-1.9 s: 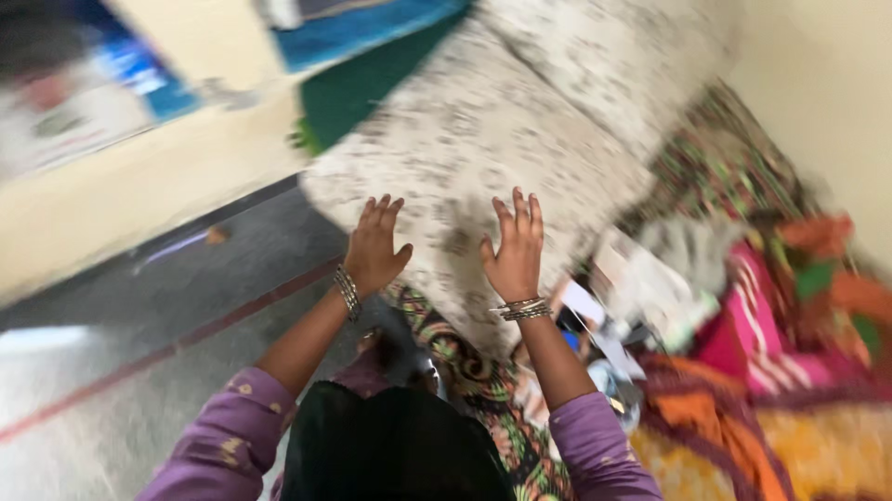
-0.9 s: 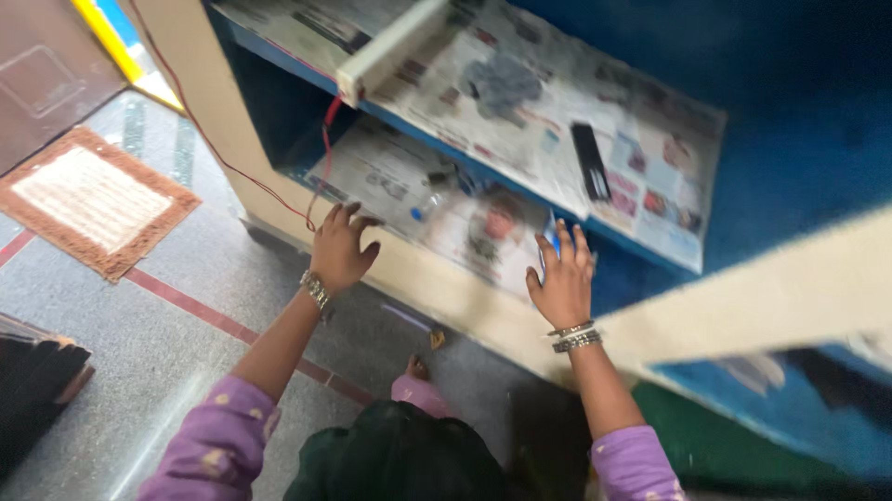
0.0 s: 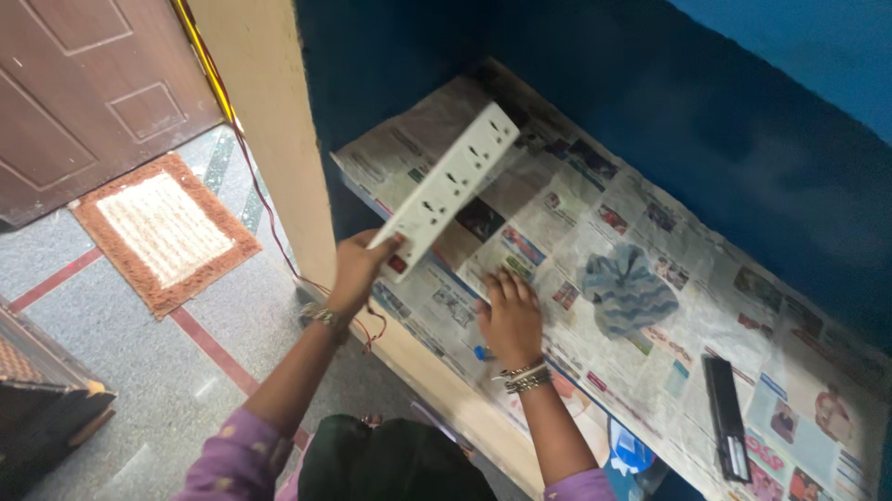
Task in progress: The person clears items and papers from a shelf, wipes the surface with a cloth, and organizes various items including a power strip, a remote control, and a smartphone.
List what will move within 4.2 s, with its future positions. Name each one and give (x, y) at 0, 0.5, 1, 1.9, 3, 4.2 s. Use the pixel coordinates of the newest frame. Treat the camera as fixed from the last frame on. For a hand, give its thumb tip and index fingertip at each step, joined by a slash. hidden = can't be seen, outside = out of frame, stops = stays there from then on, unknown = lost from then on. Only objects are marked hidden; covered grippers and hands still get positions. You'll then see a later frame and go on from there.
white power strip: (446, 191) (368, 136) (431, 162) (412, 149) stops
blue-grey striped cloth: (627, 291) (627, 291) (627, 291) (629, 283) (449, 137) (449, 137)
black remote control: (726, 417) (726, 417) (726, 417) (726, 417) (716, 403) (506, 183)
newspaper sheets: (613, 285) (662, 249) (693, 286) (631, 306) (626, 316) (646, 324)
left hand: (399, 238)/(400, 240) (325, 186)/(332, 194) (386, 185)/(380, 193) (468, 270)/(458, 213) (423, 206)/(436, 196) (491, 245)/(495, 257)
right hand: (481, 302)/(488, 276) (646, 296)/(648, 289) (609, 310)/(612, 306) (644, 299)/(661, 295) (698, 419)/(731, 426) (657, 363)/(671, 355)

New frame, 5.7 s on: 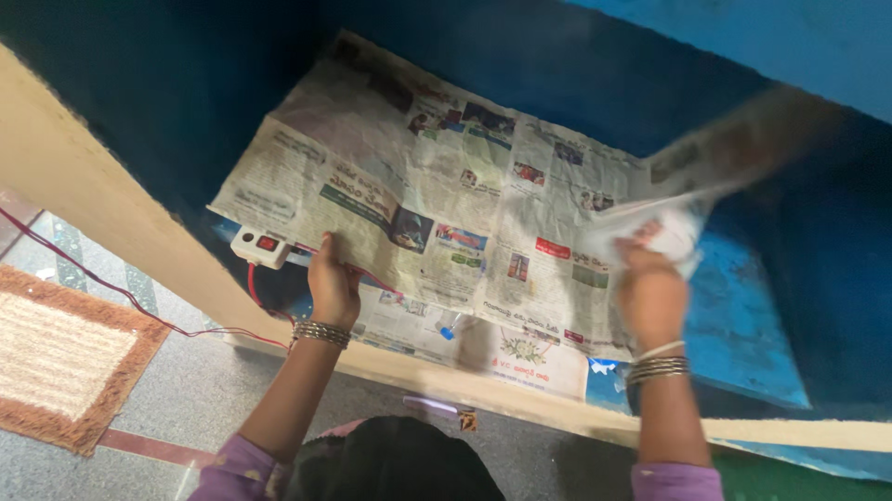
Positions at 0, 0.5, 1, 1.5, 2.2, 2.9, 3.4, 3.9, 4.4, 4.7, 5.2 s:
newspaper sheets: (481, 209) (491, 208) (545, 225) (550, 233) (490, 247) outside outside outside outside outside outside
left hand: (326, 238)/(340, 235) (368, 213)/(372, 198) (524, 320)/(546, 303) (444, 246)/(412, 197) (446, 282)/(440, 251) outside/(659, 494) outside outside outside outside outside
right hand: (631, 277)/(622, 251) (552, 322)/(535, 299) (582, 360)/(588, 343) (617, 316)/(629, 307) (530, 308)/(576, 293) outside outside outside outside outside outside

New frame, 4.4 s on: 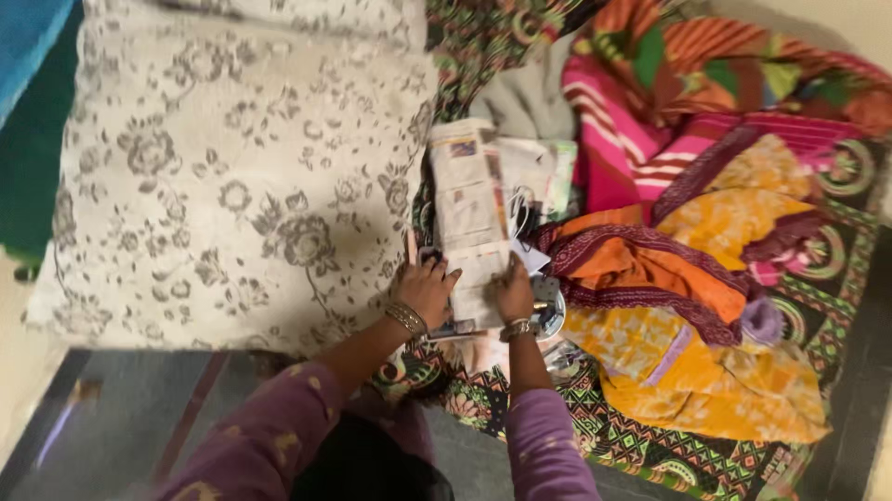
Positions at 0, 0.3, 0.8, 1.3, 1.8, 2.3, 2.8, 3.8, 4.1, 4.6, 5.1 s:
newspaper sheets: (471, 223) (451, 213) (382, 317) hidden hidden hidden hidden hidden hidden hidden hidden
left hand: (449, 312)/(455, 270) (419, 329)/(408, 286) outside outside outside unknown
right hand: (496, 278)/(514, 255) (457, 285)/(465, 255) (170, 377)/(132, 362) outside outside unknown

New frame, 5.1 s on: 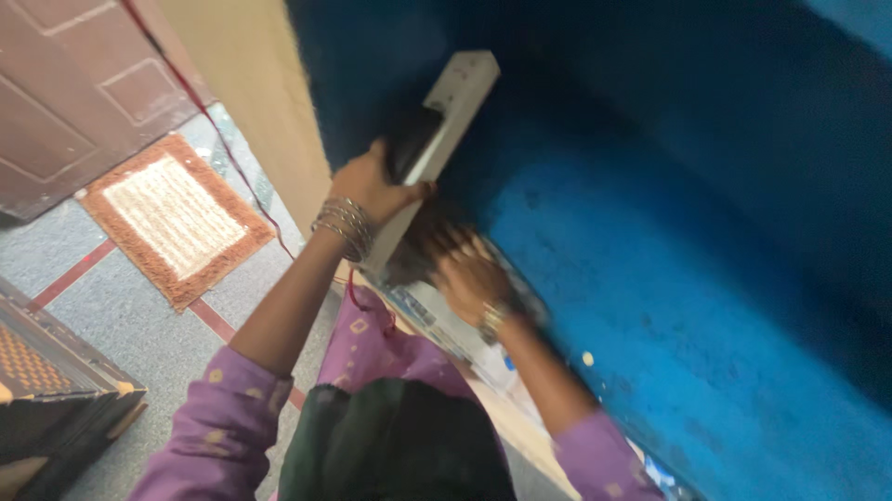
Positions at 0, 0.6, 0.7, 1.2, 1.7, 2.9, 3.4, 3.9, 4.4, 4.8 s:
white power strip: (432, 153) (445, 152) (453, 154) (504, 158) stops
blue-grey striped cloth: (453, 257) (769, 352) (712, 290) (693, 203) outside hidden outside outside outside outside
black remote control: (410, 142) (463, 149) (475, 146) (503, 160) stops
left hand: (431, 193)/(386, 147) (458, 194)/(445, 134) (469, 197)/(466, 124) (600, 301)/(597, 247) (604, 293)/(604, 239) (682, 357)/(682, 313) (698, 364)/(716, 318) (708, 363)/(725, 319) (707, 364)/(718, 322) (624, 273)/(631, 248)
right hand: (437, 273)/(435, 237) (725, 358)/(747, 352) (673, 304)/(699, 293) (660, 230)/(670, 218) outside unknown

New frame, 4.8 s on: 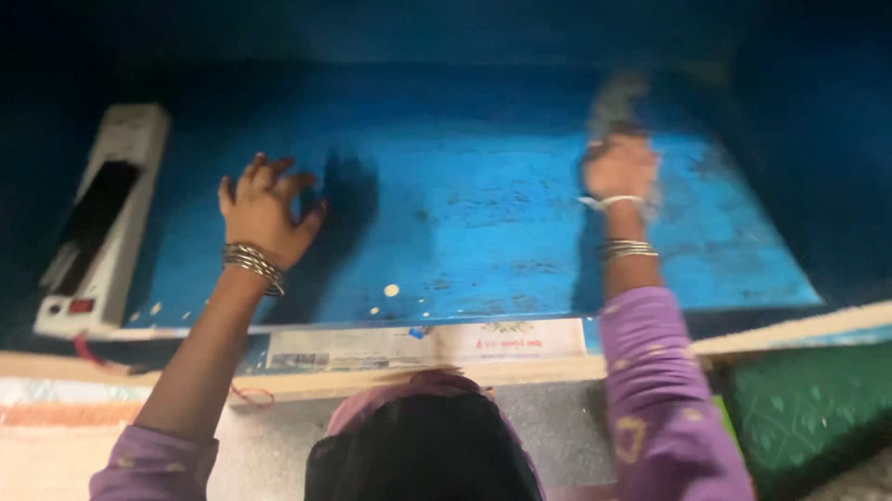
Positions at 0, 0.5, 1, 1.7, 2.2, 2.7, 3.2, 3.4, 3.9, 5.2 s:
white power strip: (105, 220) (105, 220) (105, 220) (105, 220) (105, 220) (105, 220) (105, 220) (105, 220) (105, 220) (140, 209)
blue-grey striped cloth: (620, 118) (498, 280) (702, 139) (291, 62) (284, 13) outside (643, 63) (667, 66) (406, 65) (329, 194)
left hand: (325, 209)/(313, 183) (299, 217)/(291, 193) (349, 173)/(326, 136) (346, 173)/(332, 140) (348, 175)/(333, 141) (352, 175)/(338, 140) (347, 173)/(332, 138) (347, 174)/(333, 141) (355, 163)/(316, 120) (155, 265)/(98, 237)
right hand: (593, 148)/(613, 136) (583, 220)/(576, 216) (634, 146)/(687, 135) (334, 87)/(331, 87) outside outside outside (605, 46)/(603, 36) (396, 100)/(380, 89) (341, 222)/(322, 191)

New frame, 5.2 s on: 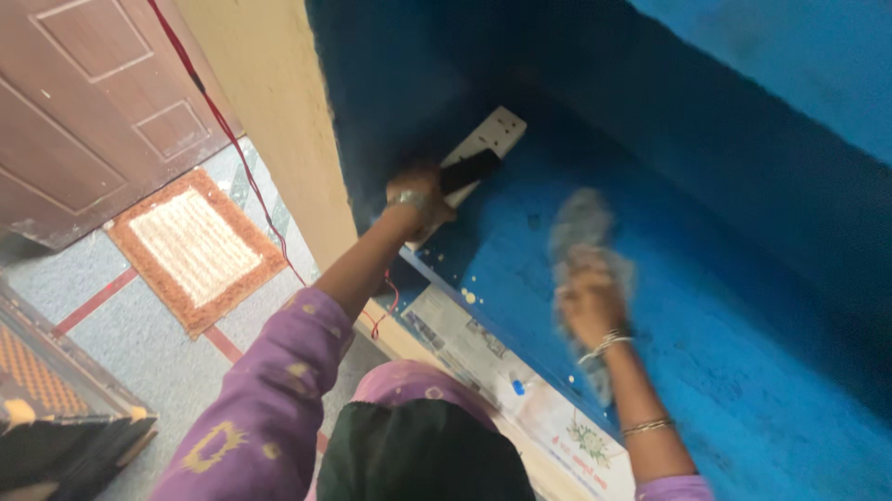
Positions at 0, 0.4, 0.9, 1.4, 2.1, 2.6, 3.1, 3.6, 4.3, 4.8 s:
white power strip: (460, 170) (452, 155) (455, 151) (476, 168) (469, 157) stops
blue-grey striped cloth: (588, 264) (617, 196) (414, 281) (793, 413) (648, 365) (717, 474) (702, 432) (727, 434) (773, 494) outside
black remote control: (463, 173) (436, 135) (440, 128) (480, 154) (485, 155) (641, 370) (682, 444) (672, 435) (666, 440) (695, 459)
left hand: (450, 218)/(432, 171) (434, 189)/(415, 156) (439, 181)/(412, 162) (474, 198)/(452, 175) (482, 180)/(454, 143) (626, 346)/(629, 360) (668, 415)/(675, 424) (650, 438)/(641, 419) (647, 432)/(640, 400) (672, 440)/(677, 409)
right hand: (578, 290)/(585, 258) (594, 186)/(605, 170) (390, 240)/(386, 215) (749, 375)/(807, 381) (632, 390)/(638, 353) (718, 493)/(717, 484) (706, 461)/(722, 432) (763, 426)/(780, 397) (786, 500)/(796, 467) outside/(778, 493)

